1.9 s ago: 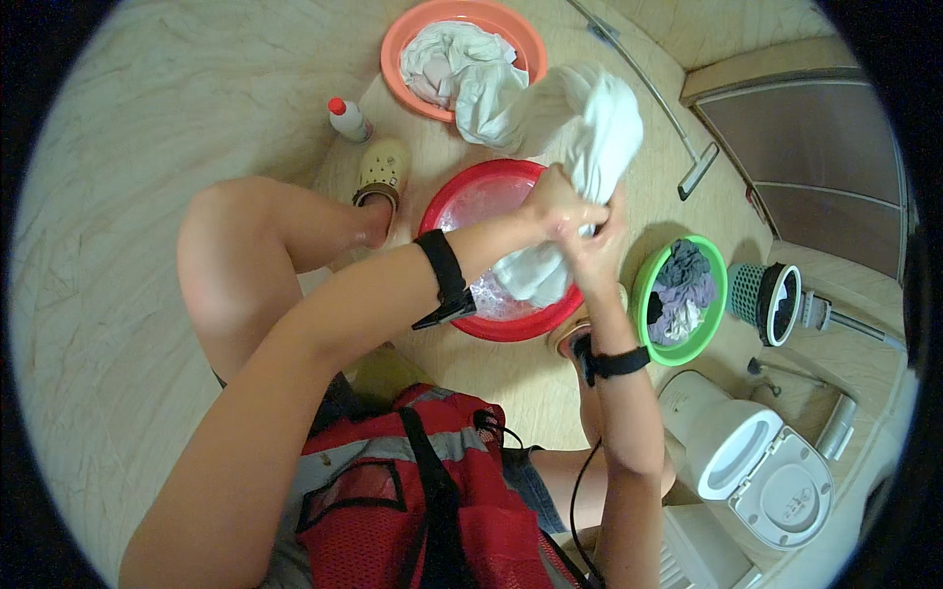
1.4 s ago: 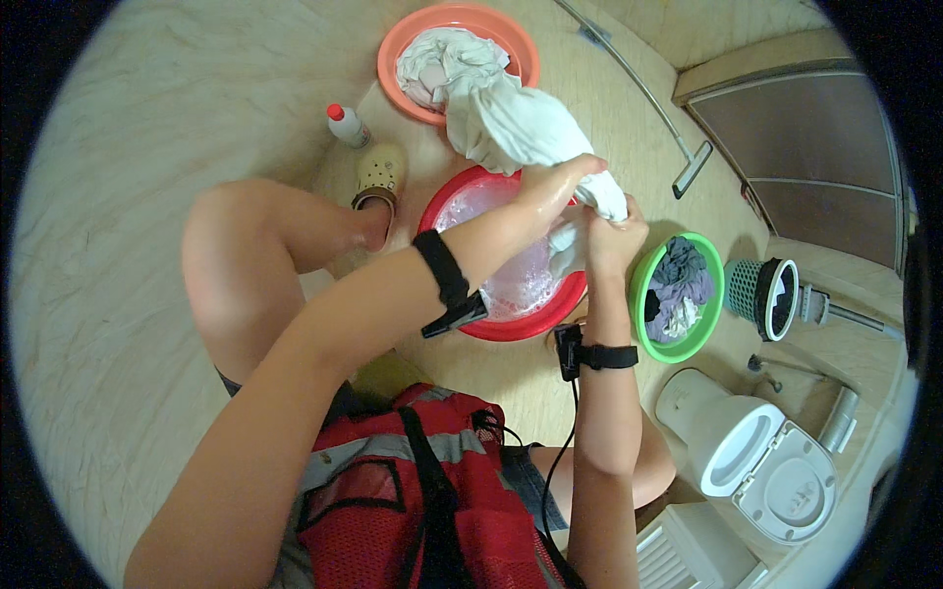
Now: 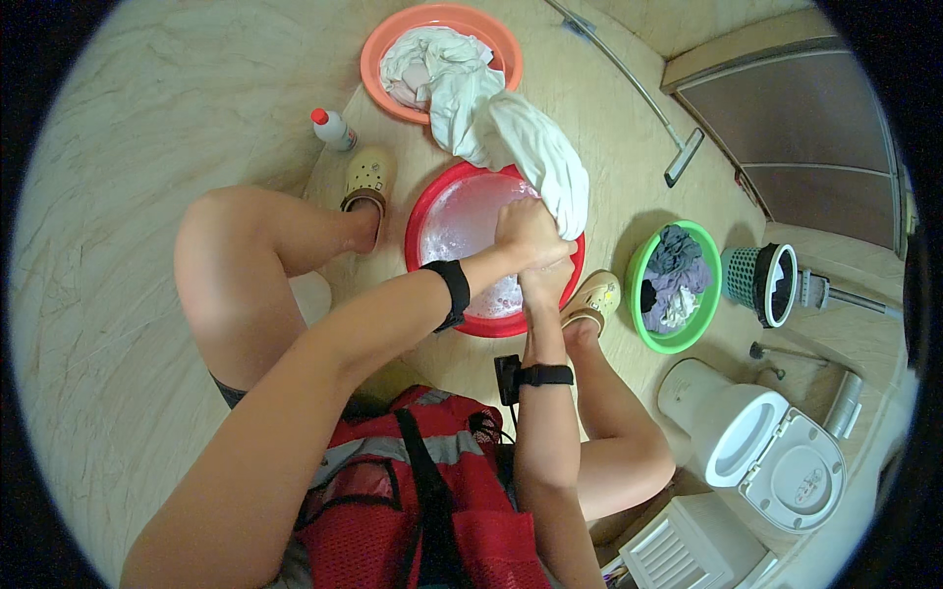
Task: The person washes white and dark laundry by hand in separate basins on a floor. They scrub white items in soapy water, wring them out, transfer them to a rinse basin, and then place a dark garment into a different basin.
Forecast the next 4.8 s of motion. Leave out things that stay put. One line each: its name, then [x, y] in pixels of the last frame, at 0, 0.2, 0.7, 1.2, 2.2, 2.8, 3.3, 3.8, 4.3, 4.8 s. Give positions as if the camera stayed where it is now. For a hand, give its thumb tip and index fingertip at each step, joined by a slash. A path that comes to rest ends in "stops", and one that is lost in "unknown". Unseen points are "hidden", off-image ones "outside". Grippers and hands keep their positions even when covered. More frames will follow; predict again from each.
large white garment: [528, 147] [522, 148] [505, 90] [445, 37] [434, 71] stops
left hand: [567, 242]/[549, 226] [558, 249]/[542, 232] [546, 83]/[528, 67] [466, 20]/outside unknown
right hand: [516, 246]/[536, 237] [507, 255]/[526, 247] [535, 236]/[555, 217] [547, 268]/[549, 262] [522, 246]/[521, 244] [564, 259]/[562, 255] [562, 273]/[559, 266] [568, 299]/[567, 293] [570, 299]/[572, 301] [617, 297]/[617, 302]

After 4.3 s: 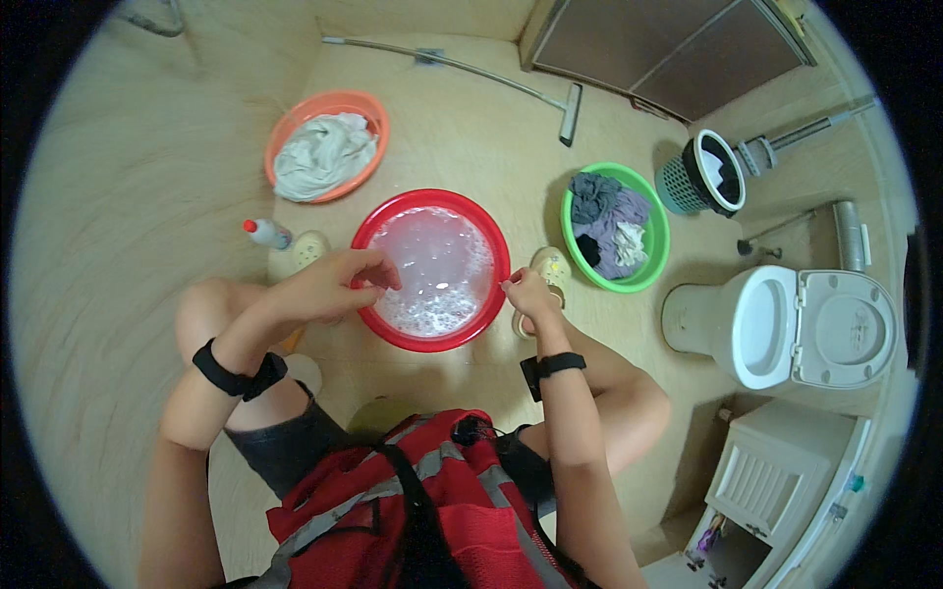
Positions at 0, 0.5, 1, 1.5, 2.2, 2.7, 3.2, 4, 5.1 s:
green plastic basin: [614, 227] [614, 227] [614, 227] [613, 229] [597, 246] stops
white sock: [631, 243] [631, 243] [631, 243] [631, 243] [631, 243] [612, 260] [453, 254] [418, 257] [418, 257]
white sock: hidden hidden hidden hidden hidden hidden [602, 257] [602, 257] [574, 223]
black sock: [588, 249] [588, 249] [588, 249] [588, 249] [588, 249] [588, 249] [588, 249] [571, 271] [565, 265]
left hand: [380, 296]/[392, 288] [389, 294]/[395, 276] [387, 294]/[390, 278] [391, 294]/[399, 277] [402, 294]/[408, 279] [401, 292]/[407, 278] [390, 288]/[391, 277] unknown
right hand: [506, 281]/[513, 283] [564, 264]/[568, 269] [540, 264]/[559, 256] [560, 267]/[580, 257] [625, 263]/[640, 268] [608, 262]/[620, 256] [463, 271]/[463, 246] [578, 270]/[585, 265] [583, 244]/[583, 244]

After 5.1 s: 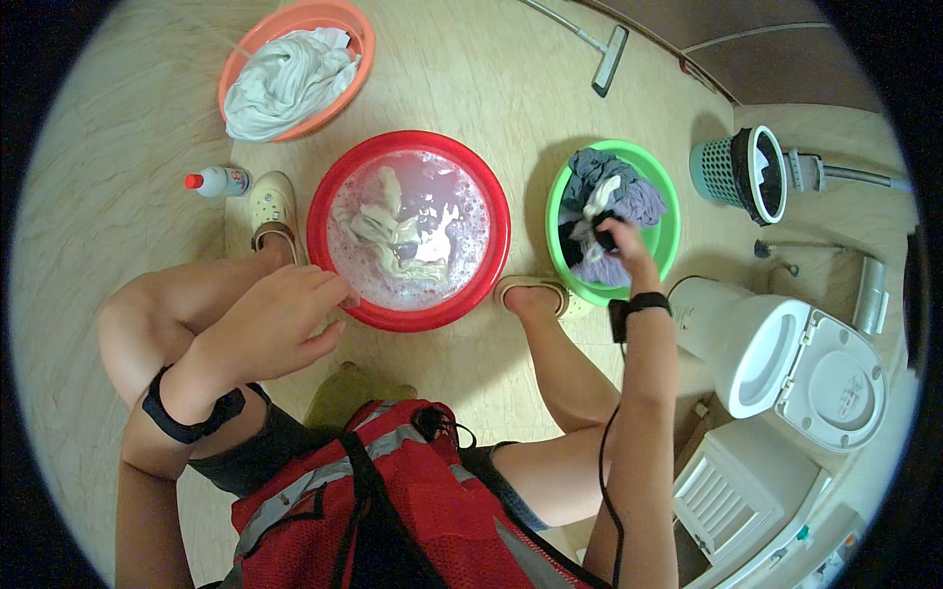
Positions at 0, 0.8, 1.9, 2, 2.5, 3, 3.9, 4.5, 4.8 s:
white sock: [598, 203] [634, 230] [357, 225] [357, 225] hidden hidden hidden hidden hidden
black sock: [575, 243] [640, 259] [365, 301] [374, 299] [330, 287] [221, 379] [214, 460] [141, 397] [131, 335]
black sock: [607, 230] [679, 238] [504, 271] [506, 265] [482, 283] [475, 317] [143, 421] [139, 347] [128, 288]
left hand: [336, 325]/[344, 305] [338, 327]/[346, 308] [405, 271]/[404, 259] [406, 267]/[404, 249] [364, 244]/[377, 221] [270, 334]/[288, 231] [208, 500]/[168, 411] [147, 376]/[143, 341] [137, 319]/[133, 283]
right hand: [601, 224]/[601, 222] [668, 246]/[667, 226] [509, 250]/[501, 247] [509, 251]/[506, 246] [492, 274]/[495, 250] [569, 320]/[532, 251] [147, 452]/[137, 397] [238, 425]/[237, 380] [351, 413]/[355, 389]

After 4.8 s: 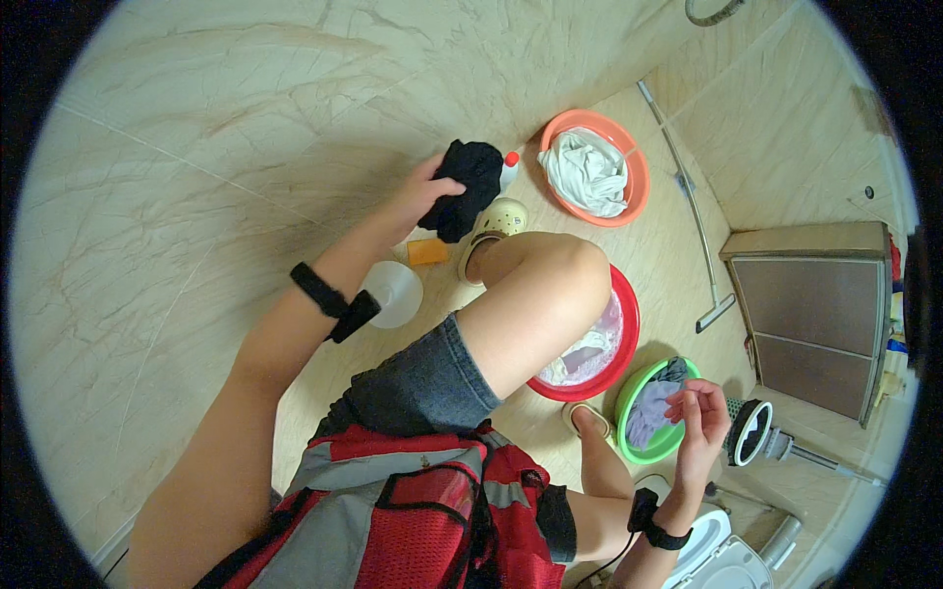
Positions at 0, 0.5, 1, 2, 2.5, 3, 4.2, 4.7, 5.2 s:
black sock: [457, 196] [383, 300] [371, 295] hidden hidden [475, 295] stops
black sock: [476, 166] [397, 283] [392, 283] hidden hidden hidden hidden hidden hidden
bunch of purple and grey clothes: [653, 405] [653, 405] [653, 405] [653, 405] [661, 401] [654, 404] hidden [819, 414] [799, 407]
left hand: [459, 191]/[470, 166] [383, 301]/[392, 272] [372, 293]/[374, 267] [458, 245]/[473, 239] [555, 259]/[560, 251] [584, 272]/[579, 262] [602, 384]/[629, 354] [718, 400]/[719, 370] [824, 345]/[819, 376]
right hand: [691, 392]/[688, 386] [675, 387]/[669, 382] [679, 407]/[674, 404] [724, 437]/[720, 430] [664, 417]/[680, 413] [644, 406]/[663, 390] unknown

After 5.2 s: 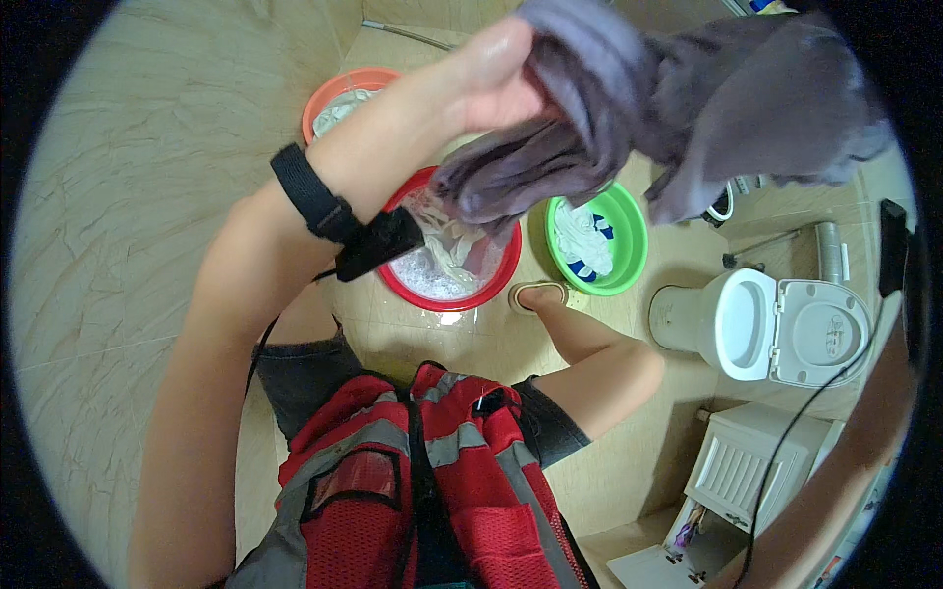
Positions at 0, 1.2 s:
bunch of purple and grey clothes: [648, 103] [460, 273]
left hand: [602, 24]/[650, 58] [456, 279]/[474, 266]

